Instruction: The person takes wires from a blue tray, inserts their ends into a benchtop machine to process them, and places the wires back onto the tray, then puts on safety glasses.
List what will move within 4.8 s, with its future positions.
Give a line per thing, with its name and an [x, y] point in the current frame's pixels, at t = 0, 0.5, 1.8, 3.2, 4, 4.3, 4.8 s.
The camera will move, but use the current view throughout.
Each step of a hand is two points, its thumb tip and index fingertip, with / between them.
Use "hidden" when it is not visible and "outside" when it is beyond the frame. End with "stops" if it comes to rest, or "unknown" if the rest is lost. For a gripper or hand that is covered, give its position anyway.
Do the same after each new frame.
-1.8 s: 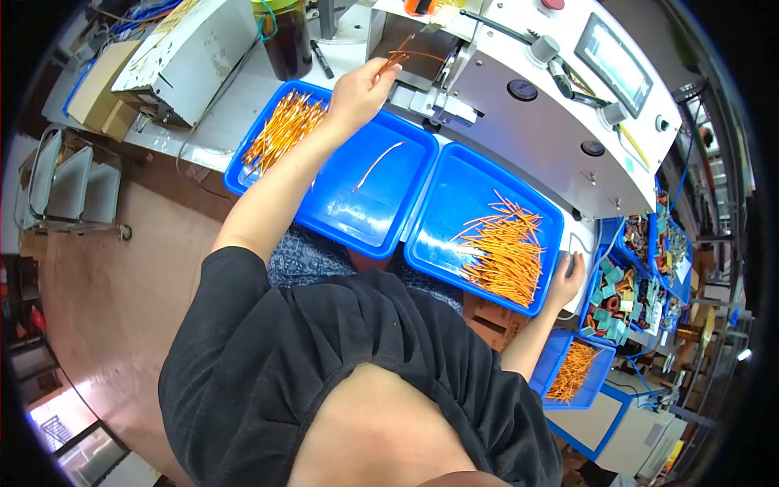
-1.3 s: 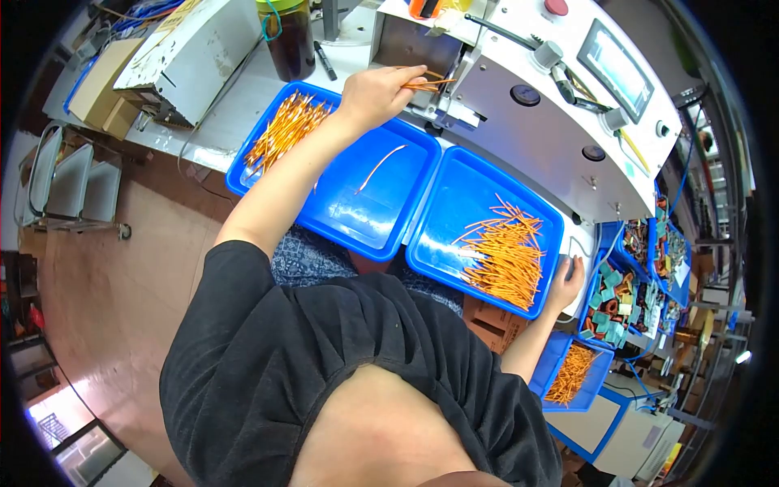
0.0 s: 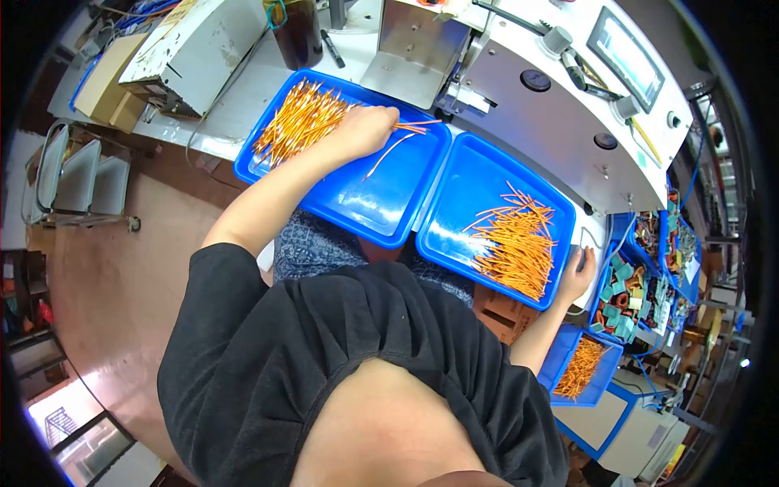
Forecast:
bunch of orange wires: [409, 125] [392, 55] [405, 97] [368, 41] [428, 58] [437, 52] [443, 45]
left hand: [393, 128]/[387, 123] [410, 62]/[415, 68] [400, 104]/[387, 107] [368, 52]/[379, 52] [411, 68]/[410, 61] [420, 65]/[419, 53] [426, 59]/[423, 47]

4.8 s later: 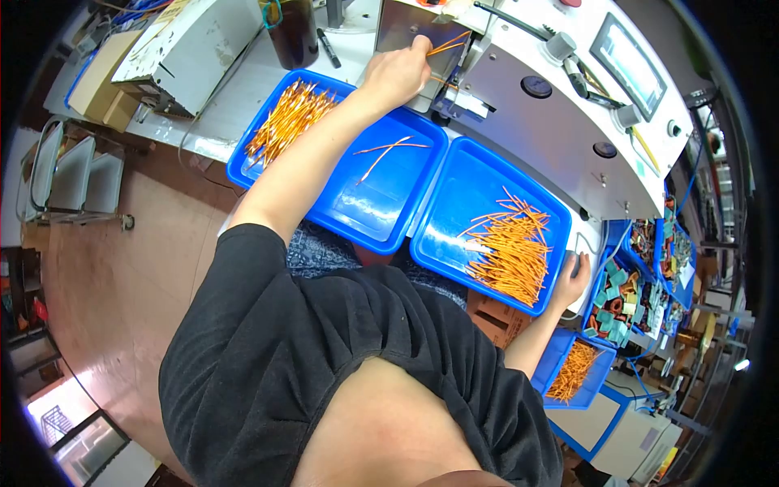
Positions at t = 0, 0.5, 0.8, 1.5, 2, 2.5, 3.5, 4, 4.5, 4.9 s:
bunch of orange wires: [442, 47] [424, 33] [385, 49] [348, 78] [404, 60] [428, 79] [403, 64] [406, 65] [373, 92] [338, 93]
left hand: [424, 62]/[422, 49] [412, 47]/[404, 45] [378, 62]/[373, 81] [351, 95]/[366, 96] [395, 68]/[394, 59] [411, 79]/[421, 62] [429, 72]/[438, 74] [429, 74]/[437, 74] [367, 105]/[353, 99] [334, 112]/[333, 112]

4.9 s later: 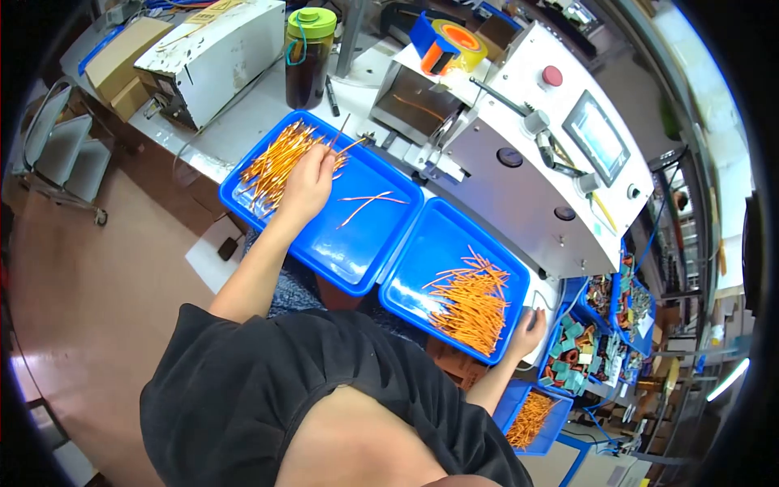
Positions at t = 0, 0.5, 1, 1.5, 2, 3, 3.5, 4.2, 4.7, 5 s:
bunch of orange wires: [338, 141] [335, 138] [369, 130] [399, 115] [430, 119] [373, 135] [329, 157] [356, 181] [414, 127] [419, 151]
single orange wire: [363, 206] [363, 206] [363, 206] [363, 206] [363, 206] [363, 206] [363, 206] [341, 208] hidden hidden
left hand: [332, 157]/[330, 158] [331, 153]/[340, 151] [361, 140]/[356, 143] [390, 120]/[384, 115] [419, 128]/[410, 127] [362, 150]/[366, 142] [323, 157]/[337, 164] [350, 192]/[336, 182] [410, 134]/[403, 123] [405, 148]/[409, 142]

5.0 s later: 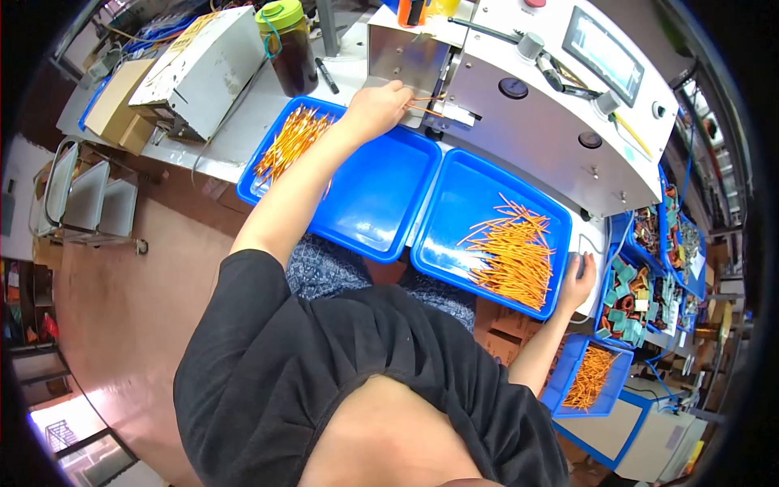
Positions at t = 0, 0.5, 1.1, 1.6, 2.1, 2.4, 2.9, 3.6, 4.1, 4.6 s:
bunch of orange wires: [421, 105] [387, 80] [389, 91] [389, 87] [401, 128] [353, 159] [329, 151] [343, 128] [355, 112] [420, 93]
left hand: [406, 106]/[408, 99] [407, 86]/[410, 91] [408, 87]/[415, 92] [408, 86]/[412, 86] [399, 110]/[406, 125] [342, 172]/[346, 173] [319, 167]/[319, 164] [305, 156]/[303, 152] [340, 120]/[339, 114] [411, 92]/[412, 88]

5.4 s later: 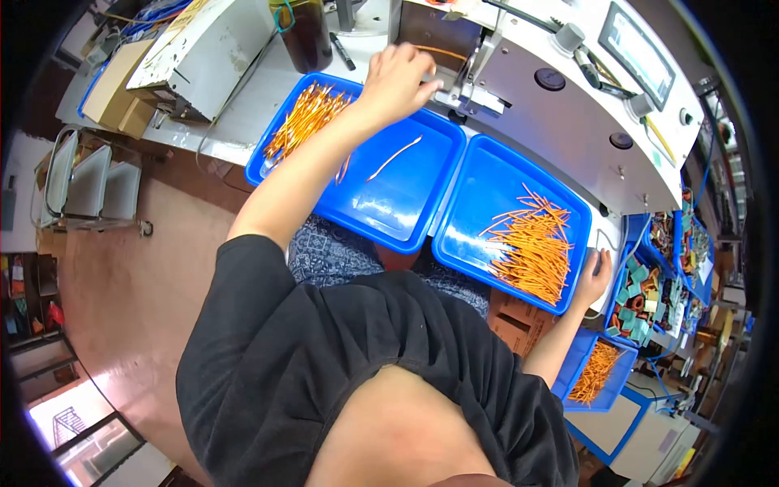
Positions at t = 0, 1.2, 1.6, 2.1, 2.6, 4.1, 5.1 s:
bunch of orange wires: hidden [524, 229] [515, 229] [512, 192] [491, 164] [404, 157] [432, 81]
left hand: [437, 86]/[434, 72] [508, 243]/[519, 213] [494, 225]/[499, 217] [493, 180]/[491, 174] [496, 180]/[487, 194] [405, 168]/[410, 157] [415, 76]/[427, 67]

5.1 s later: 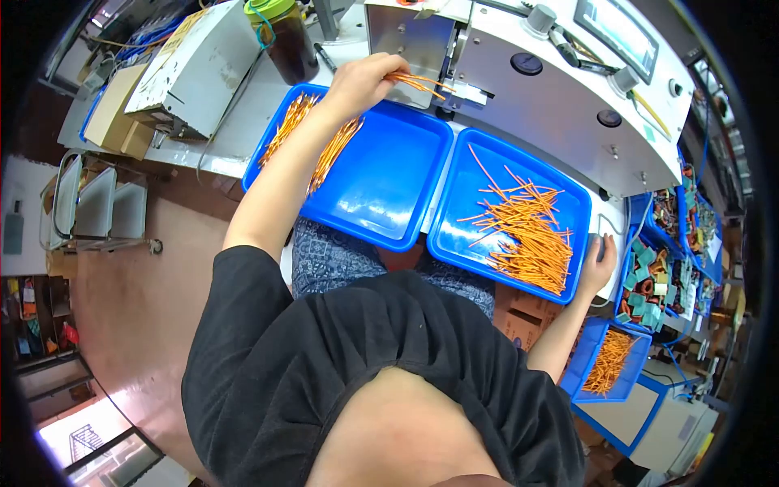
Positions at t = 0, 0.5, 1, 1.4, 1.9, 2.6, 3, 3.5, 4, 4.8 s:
bunch of orange wires: [411, 80] [410, 72] [414, 74] [407, 62] [371, 92] [325, 73] [354, 58] [383, 55] [418, 52] [398, 31]
left hand: [395, 77]/[405, 67] [393, 69]/[399, 63] [396, 72]/[404, 64] [397, 72]/[393, 72] [380, 101]/[383, 106] [346, 78]/[343, 84] [369, 70]/[357, 73] [395, 67]/[377, 74] [427, 68]/[405, 71] [410, 39]/[395, 50]

